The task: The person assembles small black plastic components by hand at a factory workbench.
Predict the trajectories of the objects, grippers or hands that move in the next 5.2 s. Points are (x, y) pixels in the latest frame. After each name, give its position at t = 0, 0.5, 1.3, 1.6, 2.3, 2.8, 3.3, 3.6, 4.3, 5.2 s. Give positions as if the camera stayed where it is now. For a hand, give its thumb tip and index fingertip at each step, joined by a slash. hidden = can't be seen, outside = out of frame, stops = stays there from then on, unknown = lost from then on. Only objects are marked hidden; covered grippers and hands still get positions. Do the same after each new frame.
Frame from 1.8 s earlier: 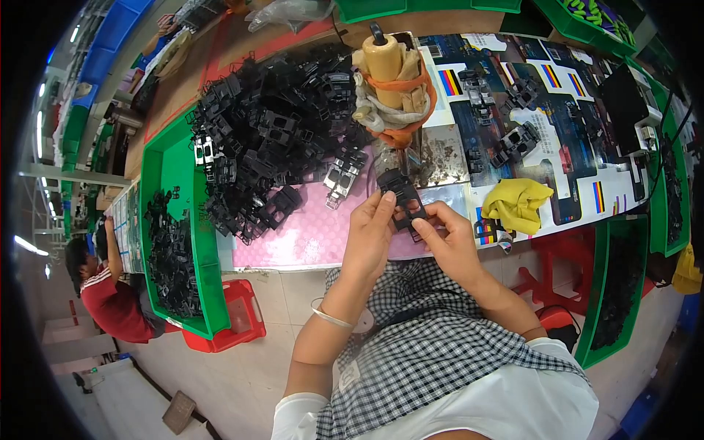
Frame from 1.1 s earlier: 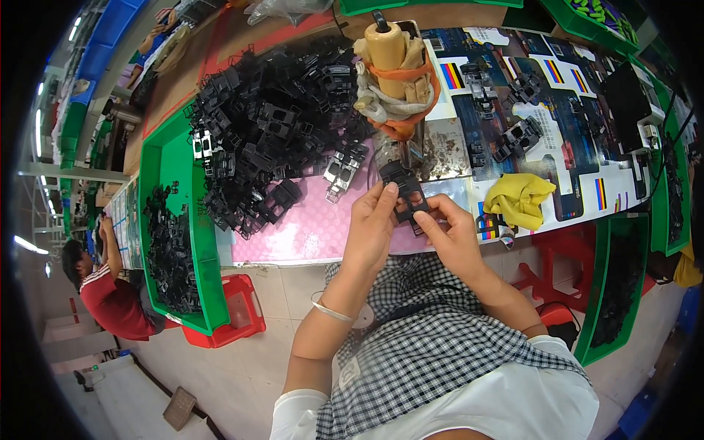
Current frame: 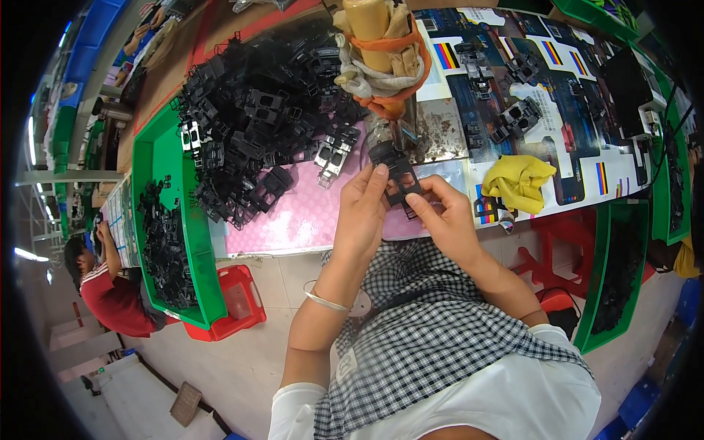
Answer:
black plastic toy car frame: (396, 176) (392, 198) (421, 198) (417, 187) (408, 177) (407, 174) (410, 178) (410, 175) (408, 180) hidden
left hand: (380, 166)/(398, 164) (379, 200)/(392, 184) (402, 198)/(407, 186) (401, 184)/(406, 173) (393, 170)/(401, 165) (393, 165)/(400, 162) unknown
right hand: (411, 201)/(411, 191) (410, 225)/(415, 211) (450, 186)/(443, 185) (440, 174)/(431, 176) (432, 162)/(424, 167) (429, 158)/(423, 165) (432, 162)/(424, 168) (433, 159)/(425, 165) (431, 163)/(422, 167) (441, 180)/(434, 181)

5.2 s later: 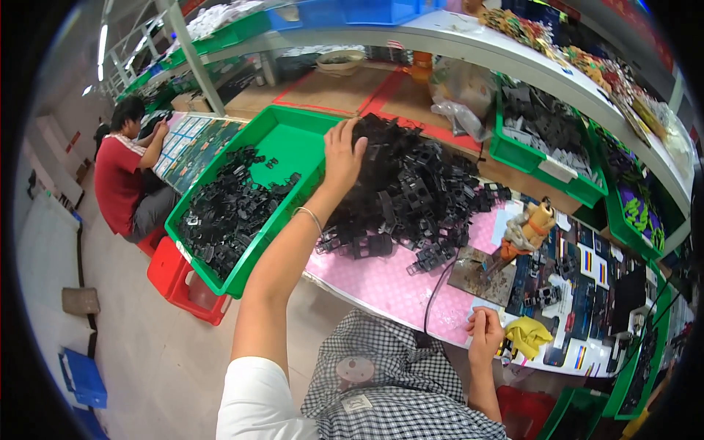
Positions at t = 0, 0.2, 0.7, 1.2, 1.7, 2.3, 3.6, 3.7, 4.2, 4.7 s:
black plastic toy car frame: hidden hidden hidden hidden hidden hidden (228, 172) (244, 174) (406, 322) (411, 344)
left hand: (361, 141)/(350, 119) (350, 153)/(332, 129) (304, 177)/(305, 154) (308, 159)/(306, 142) (409, 153)/(407, 123) (415, 147)/(422, 133) (228, 175)/(224, 167) (239, 183)/(239, 176) (394, 320)/(397, 300) (394, 332)/(396, 314)
right hand: (480, 312)/(474, 311) (480, 311)/(474, 311) (477, 315)/(472, 314) (482, 314)/(476, 311) (477, 318)/(471, 317) (469, 318)/(466, 317) (475, 314)/(471, 313) (477, 316)/(473, 316) (434, 319)/(430, 303) (424, 329)/(415, 329)

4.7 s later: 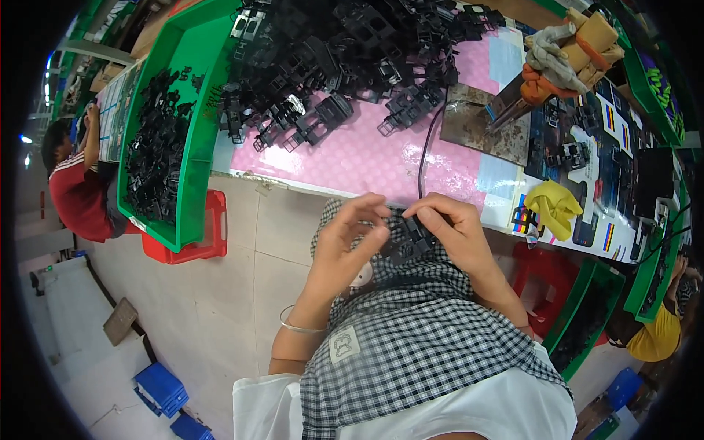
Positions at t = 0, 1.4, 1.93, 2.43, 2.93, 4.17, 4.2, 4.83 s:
black plastic toy car frame: (407, 235) (430, 207) (454, 169) (460, 161) (463, 157) (464, 157) (465, 157) (460, 179)
left hand: (380, 226)/(377, 197) (426, 213)/(423, 191) (457, 165)/(452, 159) (463, 156)/(456, 152) (467, 151)/(459, 148) (467, 152)/(460, 146) (467, 150)/(461, 145) (455, 175)/(453, 166)
right hand: (420, 212)/(408, 213) (456, 201)/(454, 194) (483, 165)/(472, 174) (487, 156)/(478, 171) (492, 152)/(481, 167) (491, 156)/(481, 165) (491, 155)/(480, 164) (488, 172)/(479, 190)

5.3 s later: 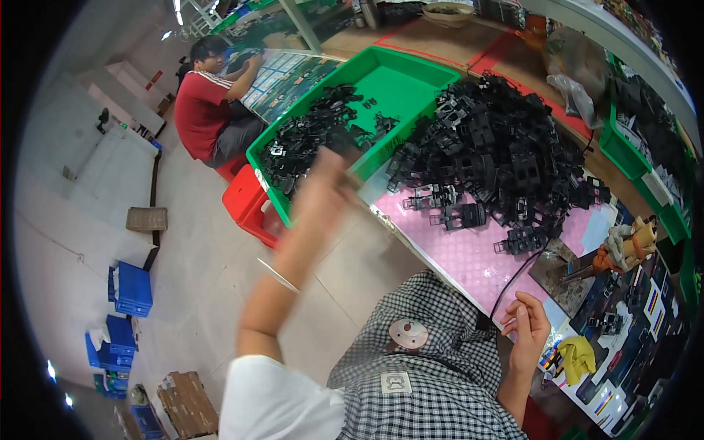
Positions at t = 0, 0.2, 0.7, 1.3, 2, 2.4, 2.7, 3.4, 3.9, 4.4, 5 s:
black plastic toy car frame: (342, 147) (158, 75) (406, 126) (514, 309) (506, 309) (507, 292) (515, 308) (505, 327) (508, 329) (514, 325) (523, 308)
left hand: (326, 154)/(347, 164) (147, 76)/(163, 68) (391, 120)/(410, 129) (508, 309)/(514, 299) (503, 307)/(507, 313) (505, 301)/(505, 280) (497, 306)/(508, 291) (504, 317)/(511, 314) (505, 320)/(513, 313) (508, 317)/(516, 310) (517, 304)/(526, 298)
right hand: (521, 305)/(517, 295) (521, 308)/(515, 299) (518, 313)/(514, 304) (523, 317)/(522, 313) (519, 311)/(520, 312) (522, 315)/(529, 301) (521, 318)/(516, 309) (516, 329)/(513, 325) (520, 328)/(521, 326) (528, 324)/(532, 322) (537, 309)/(536, 308)

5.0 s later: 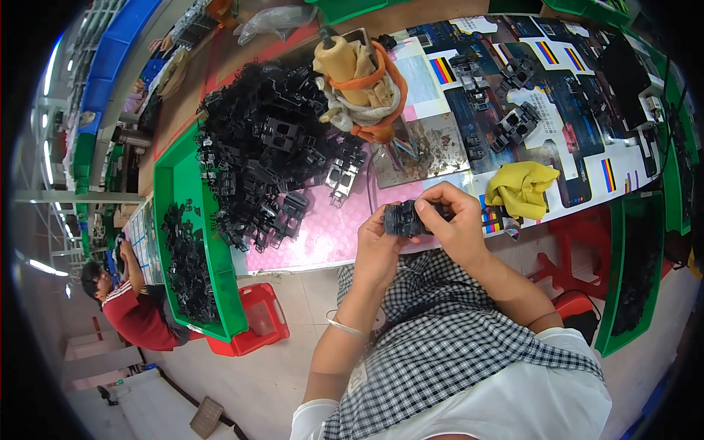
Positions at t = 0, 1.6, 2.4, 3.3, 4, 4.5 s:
black plastic toy car frame: (411, 218) (405, 189) (405, 188) (406, 189) (413, 206) (420, 210)
left hand: (404, 219)/(407, 206) (400, 193)/(406, 187) (401, 195)/(406, 187) (402, 195)/(407, 186) (407, 207)/(410, 195) (394, 208)/(397, 201)
right hand: (419, 207)/(421, 205) (422, 174)/(418, 178) unknown

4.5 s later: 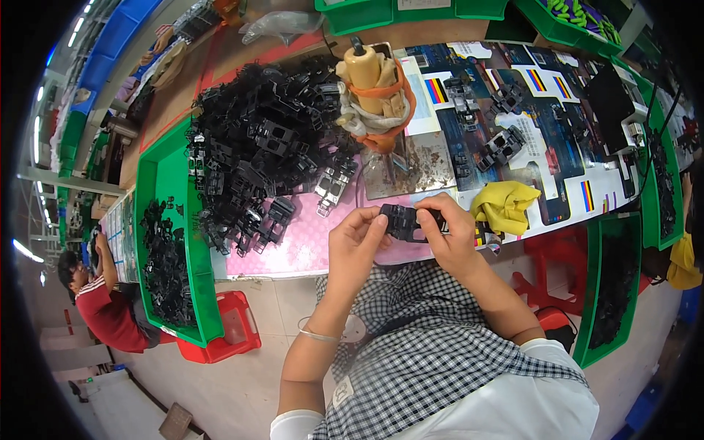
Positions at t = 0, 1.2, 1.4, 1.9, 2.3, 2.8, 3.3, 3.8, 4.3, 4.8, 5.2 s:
black plastic toy car frame: (408, 223) (404, 205) (403, 204) (401, 204) (402, 203) (403, 204) (405, 204) (404, 203) (401, 203) (401, 202) (399, 222)
left hand: (383, 220)/(386, 214) (384, 194)/(383, 194) stops
right hand: (422, 216)/(421, 208) (422, 203)/(417, 197) (421, 201)/(416, 198) (418, 199)/(414, 196) (420, 198)/(414, 194) (420, 198)/(414, 194) (421, 199)/(415, 195) (421, 197)/(415, 193) (418, 198)/(412, 194) (417, 198)/(412, 194) (419, 217)/(413, 210)

